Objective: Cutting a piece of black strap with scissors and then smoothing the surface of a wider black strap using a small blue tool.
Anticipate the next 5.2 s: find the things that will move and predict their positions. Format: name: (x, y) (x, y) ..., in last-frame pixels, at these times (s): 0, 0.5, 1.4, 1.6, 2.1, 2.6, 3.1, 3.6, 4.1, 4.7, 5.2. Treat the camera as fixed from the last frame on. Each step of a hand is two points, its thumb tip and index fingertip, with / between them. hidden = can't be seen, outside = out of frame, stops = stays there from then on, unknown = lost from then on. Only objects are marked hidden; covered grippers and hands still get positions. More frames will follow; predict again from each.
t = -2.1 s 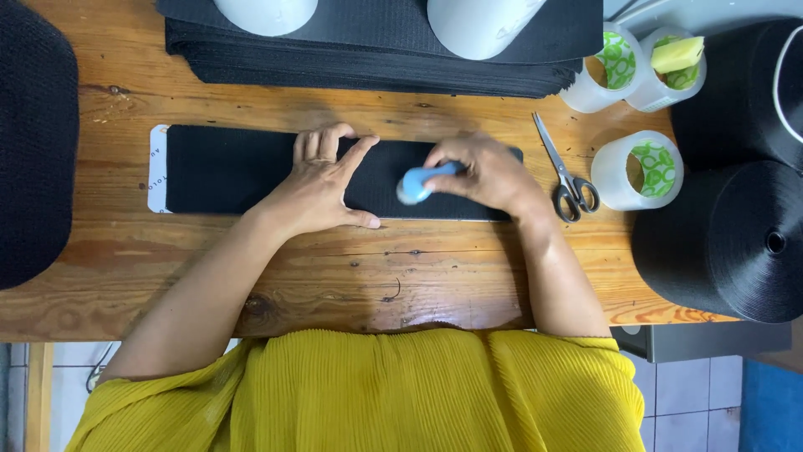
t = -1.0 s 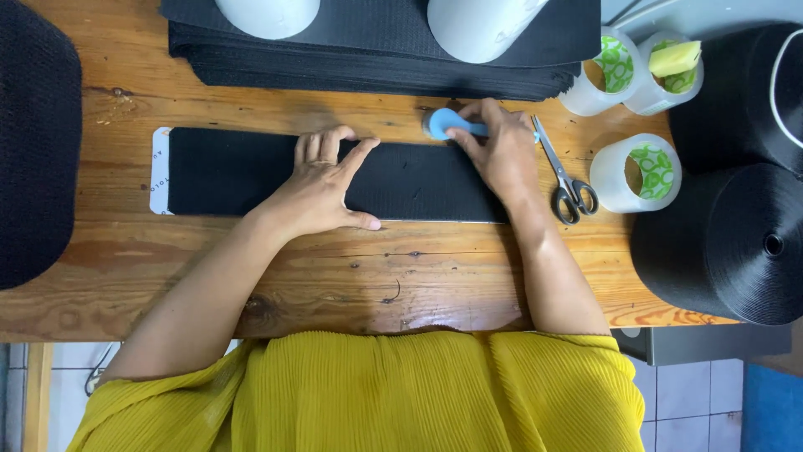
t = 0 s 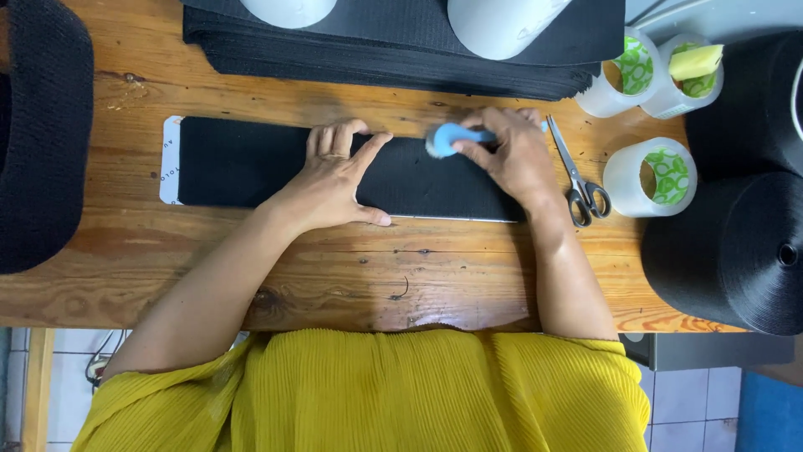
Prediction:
small light blue brush: (455, 137) (455, 141) (433, 160) (447, 156) (450, 157) (445, 151) (450, 159) (457, 162) (457, 149) (425, 167) (427, 156)
right hand: (456, 153)/(465, 133) (452, 157)/(461, 132) (440, 173)/(443, 150) (452, 168)/(453, 147) (456, 172)/(456, 148) (452, 166)/(453, 141) (457, 172)/(454, 150) (461, 180)/(458, 153) (460, 159)/(456, 139) (426, 179)/(424, 154) (425, 166)/(430, 146)

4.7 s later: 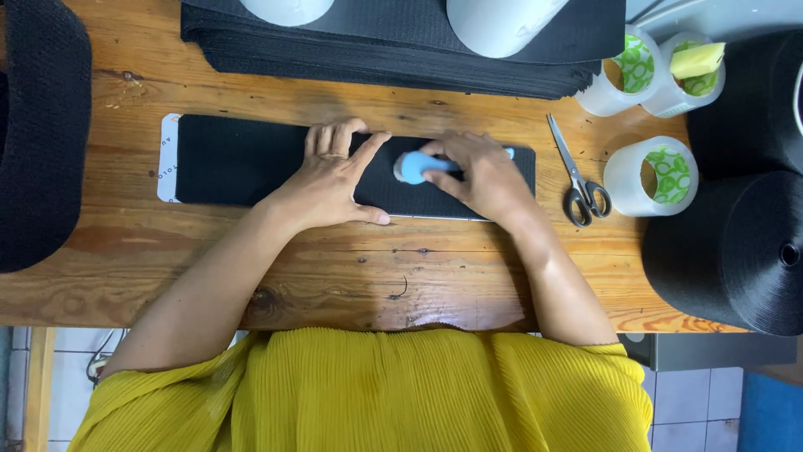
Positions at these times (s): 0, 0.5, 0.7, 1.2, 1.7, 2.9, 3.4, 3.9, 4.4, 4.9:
small light blue brush: (424, 166) (425, 155) (470, 116) (460, 117) (450, 121) (451, 114) (468, 125) (433, 140) (419, 142) (434, 129)
right hand: (425, 178)/(422, 152) (423, 165)/(429, 144) (466, 128)/(476, 107) (456, 129)/(467, 106) (446, 133)/(451, 112) (442, 124)/(456, 102) (462, 137)/(470, 110) (429, 159)/(434, 130) (412, 164)/(420, 130) (425, 147)/(434, 118)

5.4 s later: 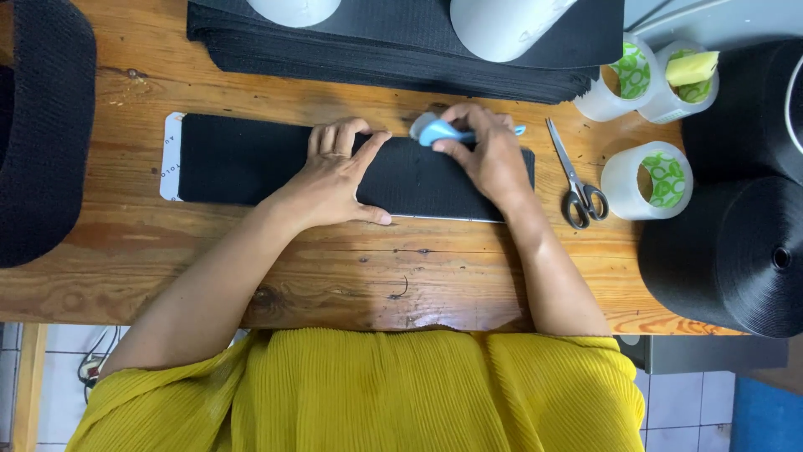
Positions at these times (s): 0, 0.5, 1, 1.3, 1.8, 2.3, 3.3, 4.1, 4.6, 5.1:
small light blue brush: (440, 131) (435, 142) (471, 129) (436, 170) (466, 159) (461, 158) (429, 155) (452, 158) (438, 173) (411, 184)
left hand: (387, 226)/(386, 136) (388, 225)/(385, 135) (389, 210)/(388, 135) stops
right hand: (434, 147)/(440, 120) (427, 160)/(437, 129) (465, 149)/(476, 119) (430, 185)/(430, 157) (464, 170)/(464, 151) (454, 168)/(458, 146) (418, 166)/(420, 142) (441, 173)/(442, 146) (424, 187)/(423, 161) (399, 196)/(396, 173)

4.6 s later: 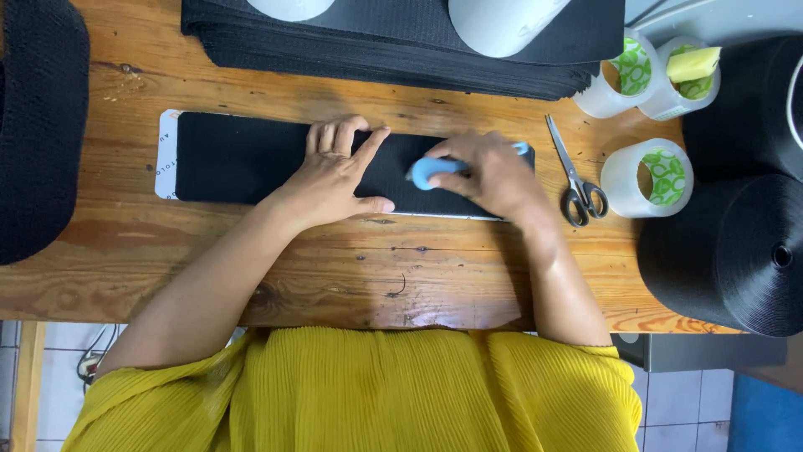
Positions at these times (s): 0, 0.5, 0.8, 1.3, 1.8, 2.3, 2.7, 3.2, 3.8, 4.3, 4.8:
small light blue brush: (437, 169) (409, 181) (436, 142) (441, 126) (433, 126) (452, 126) (463, 122) (477, 125) (455, 172) (451, 139) (453, 137)
left hand: (388, 209)/(387, 131) (390, 207)/(387, 130) (389, 209)/(388, 129) (388, 209)/(387, 130) (390, 208)/(387, 130) (390, 209)/(387, 130) (391, 210)/(388, 130) (391, 210)/(387, 129) (387, 211)/(386, 131) (384, 212)/(382, 132) (399, 161)/(397, 161)
right hand: (422, 184)/(421, 157) (396, 193)/(393, 169) (428, 156)/(432, 131) (425, 142)/(441, 114) (428, 148)/(440, 113) (457, 131)/(452, 116) (457, 134)/(466, 113) (470, 139)/(476, 111) (453, 185)/(448, 154) (445, 151)/(452, 124) (450, 144)/(455, 126)

